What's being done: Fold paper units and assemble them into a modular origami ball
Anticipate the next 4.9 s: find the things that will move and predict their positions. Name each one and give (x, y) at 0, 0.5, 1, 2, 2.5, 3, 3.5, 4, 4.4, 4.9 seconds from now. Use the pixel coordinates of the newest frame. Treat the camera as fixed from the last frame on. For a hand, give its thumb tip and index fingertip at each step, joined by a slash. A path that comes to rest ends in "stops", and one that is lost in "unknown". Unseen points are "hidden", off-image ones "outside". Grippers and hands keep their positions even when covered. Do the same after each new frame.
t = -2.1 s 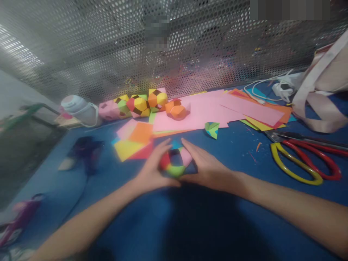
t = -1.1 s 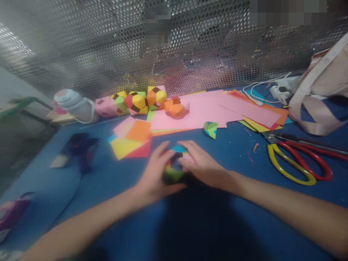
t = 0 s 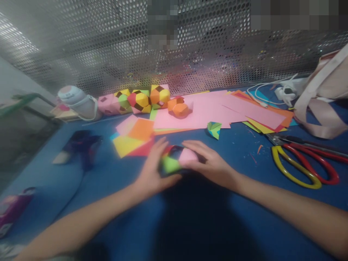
green, pink, blue and red origami half-ball: (177, 159) (179, 158) (179, 160) (179, 157) (177, 159) (178, 161) (177, 161) (181, 155) stops
orange and pink origami half-ball: (179, 107) (179, 107) (179, 107) (179, 107) (179, 107) (179, 107) (179, 107) (179, 107) (176, 103) (172, 97)
left hand: (178, 176)/(171, 142) (174, 175)/(173, 146) (173, 177)/(172, 148) (174, 165)/(174, 144) (176, 167)/(172, 144) (179, 168)/(176, 146) (178, 166)/(177, 147) (164, 148)/(164, 129) (190, 111)/(191, 99) (190, 108)/(190, 100)
right hand: (183, 163)/(179, 145) (184, 169)/(183, 144) (185, 170)/(183, 145) (183, 161)/(179, 143) (181, 168)/(179, 142) (181, 171)/(177, 147) (180, 170)/(175, 149) (186, 157)/(181, 141) (188, 151)/(182, 139) (188, 151)/(181, 141)

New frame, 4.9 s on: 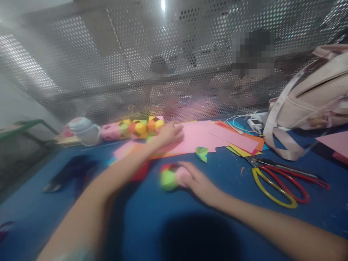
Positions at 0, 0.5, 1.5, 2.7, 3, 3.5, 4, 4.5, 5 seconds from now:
green, pink, blue and red origami half-ball: (175, 177) (179, 169) (179, 177) (194, 189) (194, 191) (194, 196) stops
orange and pink origami half-ball: (166, 127) (163, 123) (160, 188) (166, 198) (166, 199) (167, 197) (167, 198) (168, 196) (171, 195)
left hand: (183, 135)/(183, 128) (165, 119)/(165, 114) (157, 170)/(162, 166) (166, 189)/(168, 174) (166, 193)/(167, 177) (166, 198)/(168, 179) (169, 196)/(171, 179) (169, 190)/(171, 176) (168, 182)/(170, 168)
right hand: (180, 174)/(175, 164) (186, 167)/(181, 157) (189, 175)/(185, 164) (204, 184)/(192, 180) (204, 188)/(194, 175) (202, 192)/(191, 177) (198, 193)/(188, 181) (195, 191)/(186, 181) (194, 194)/(189, 173)

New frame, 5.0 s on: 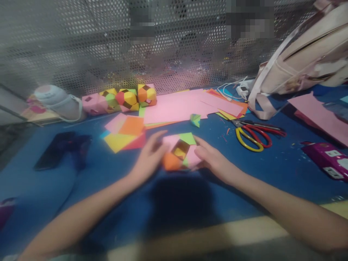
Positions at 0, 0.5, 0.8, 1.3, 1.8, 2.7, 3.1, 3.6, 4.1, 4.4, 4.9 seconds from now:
left hand: (168, 143)/(167, 132) (174, 151)/(168, 132) (179, 157)/(169, 133) (178, 155)/(169, 133) (175, 153)/(170, 133) (172, 151)/(170, 132) (172, 151)/(170, 132) (174, 150)/(167, 133) (177, 152)/(167, 137) (168, 143)/(164, 134) (168, 139)/(164, 133)
right hand: (192, 148)/(185, 136) (189, 156)/(186, 136) (188, 157)/(186, 136) (189, 157)/(186, 140) (190, 156)/(186, 141) (191, 157)/(186, 140) (190, 157)/(186, 140) (187, 156)/(183, 140) (186, 155)/(185, 137) (187, 168)/(181, 140) (188, 164)/(180, 143)

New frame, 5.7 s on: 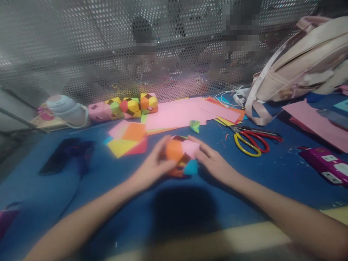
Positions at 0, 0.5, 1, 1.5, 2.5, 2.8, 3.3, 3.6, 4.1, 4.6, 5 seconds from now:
green, pink, blue and red origami half-ball: (190, 156) (189, 159) (188, 162) (184, 163) (190, 158) stops
orange and pink origami half-ball: (173, 154) (172, 157) (171, 160) (166, 164) (173, 157) (174, 157) (174, 157) (173, 156) stops
left hand: (179, 159)/(170, 136) (175, 168)/(175, 142) (174, 162)/(176, 143) (169, 144)/(175, 145) (177, 165)/(170, 138) (175, 162)/(170, 138) (174, 161)/(170, 138) (175, 159)/(169, 137) (178, 159)/(170, 137) (178, 160)/(175, 140) (179, 160)/(173, 140)
right hand: (192, 151)/(184, 138) (191, 168)/(185, 142) (189, 164)/(183, 144) (183, 181)/(182, 142) (188, 167)/(184, 152) stops

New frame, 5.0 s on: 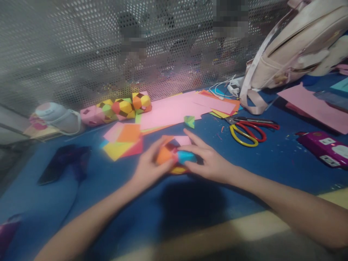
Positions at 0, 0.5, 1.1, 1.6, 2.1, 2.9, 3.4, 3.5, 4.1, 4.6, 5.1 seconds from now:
left hand: (174, 159)/(167, 138) (173, 157)/(166, 137) (174, 157)/(166, 138) (166, 158)/(161, 136) (170, 163)/(165, 138) (173, 153)/(168, 139) (166, 145)/(166, 134) (170, 149)/(165, 133) (171, 150)/(164, 135) (169, 148)/(168, 140) (167, 148)/(168, 140)
right hand: (185, 164)/(177, 151) (184, 163)/(174, 149) (180, 160)/(177, 136) (182, 168)/(181, 135) (181, 168)/(181, 138) (181, 161)/(181, 137) (184, 147)/(181, 139) (184, 144)/(180, 140) (179, 167)/(179, 134) (183, 161)/(180, 138) (184, 163)/(180, 140)

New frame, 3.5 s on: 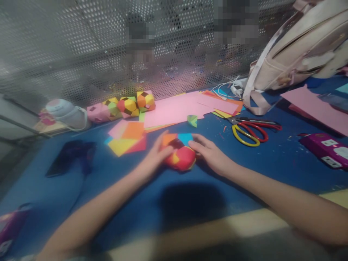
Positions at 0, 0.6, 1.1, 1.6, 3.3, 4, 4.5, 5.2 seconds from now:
left hand: (173, 145)/(169, 131) (174, 146)/(167, 132) (173, 144)/(171, 137) (170, 144)/(171, 137) (168, 142)/(163, 134) (176, 157)/(165, 136) (176, 160)/(174, 143) (172, 155)/(170, 142)
right hand: (187, 141)/(183, 137) (181, 162)/(183, 132) (185, 157)/(183, 135) (186, 158)/(183, 138) unknown

